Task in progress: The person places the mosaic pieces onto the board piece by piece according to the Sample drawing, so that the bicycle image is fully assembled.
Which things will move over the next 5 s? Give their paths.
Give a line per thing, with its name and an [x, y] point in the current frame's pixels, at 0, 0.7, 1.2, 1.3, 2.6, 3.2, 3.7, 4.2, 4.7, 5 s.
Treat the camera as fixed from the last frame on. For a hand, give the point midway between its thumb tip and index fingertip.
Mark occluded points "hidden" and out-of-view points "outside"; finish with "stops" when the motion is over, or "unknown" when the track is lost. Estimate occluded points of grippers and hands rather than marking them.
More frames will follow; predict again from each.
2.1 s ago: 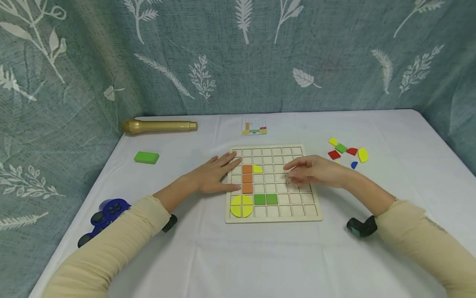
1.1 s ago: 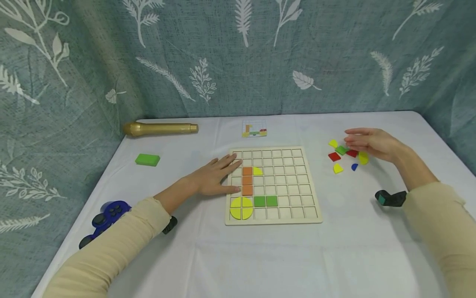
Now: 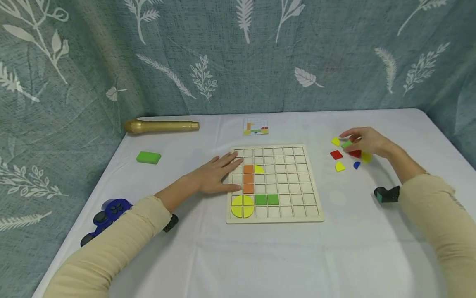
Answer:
green square tile: [347, 145] [338, 145] [318, 168] [313, 174] [285, 197] stops
right hand: [329, 144] [323, 143] [307, 164] [302, 170] [277, 194] [276, 190] [297, 172] [334, 154] [350, 153] [345, 155]

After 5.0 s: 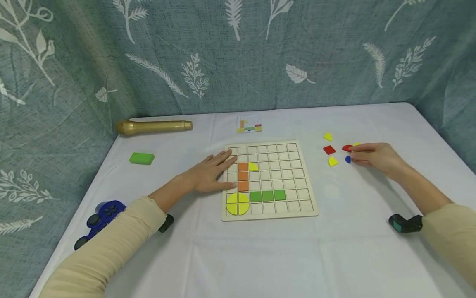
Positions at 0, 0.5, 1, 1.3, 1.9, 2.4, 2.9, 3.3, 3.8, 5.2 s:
blue semicircle tile: [348, 159] [346, 158] [343, 158] [344, 158] [342, 152] [316, 168] [292, 186] [279, 202] [271, 206] [270, 206]
right hand: [337, 150] [330, 154] [329, 155] [328, 155] [325, 152] [303, 168] [282, 187] [269, 201] [260, 204] [261, 200]

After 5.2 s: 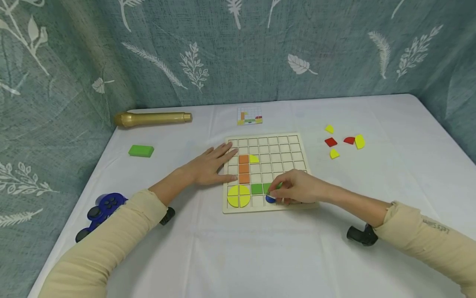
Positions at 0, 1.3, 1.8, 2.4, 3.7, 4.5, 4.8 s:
yellow quarter-circle tile: [334, 154] [334, 154] [334, 154] [334, 154] [313, 166] [294, 185] [293, 186]
right hand: [261, 194] [285, 171] [315, 146] [320, 146] [300, 162] [282, 182] [282, 180]

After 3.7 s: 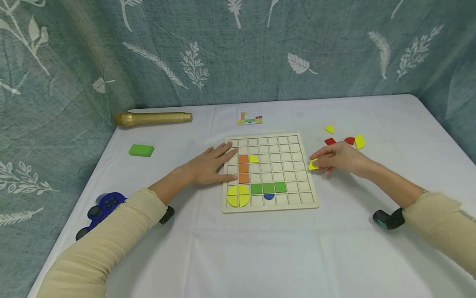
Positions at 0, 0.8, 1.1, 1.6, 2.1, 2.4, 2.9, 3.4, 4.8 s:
yellow quarter-circle tile: [313, 166] [294, 184] stops
right hand: [300, 162] [282, 181] [282, 179] [280, 175] [278, 179] [278, 177] [302, 147] [337, 130] [345, 141]

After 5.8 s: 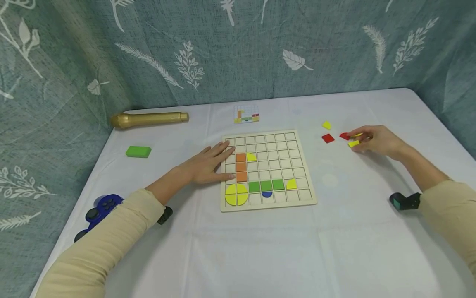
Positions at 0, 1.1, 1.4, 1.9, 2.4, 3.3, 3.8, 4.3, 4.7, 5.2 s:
yellow quarter-circle tile: [354, 144] [312, 173] [301, 186] [294, 193] stops
right hand: [336, 141] [301, 172] [292, 185] [286, 192] [285, 188] [283, 187] [288, 178] [308, 159] [332, 140] [355, 124]

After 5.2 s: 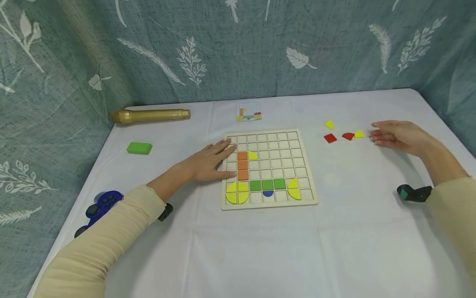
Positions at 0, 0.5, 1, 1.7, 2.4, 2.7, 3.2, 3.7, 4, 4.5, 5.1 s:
yellow quarter-circle tile: [359, 134] [359, 134] [359, 134] [361, 139] [363, 136] [349, 143] [323, 164] [306, 179] [304, 182] stops
right hand: [358, 124] [352, 115] [341, 120] [343, 136] [346, 132] [333, 139] [307, 159] [293, 175] [291, 178] [290, 175] [306, 151]

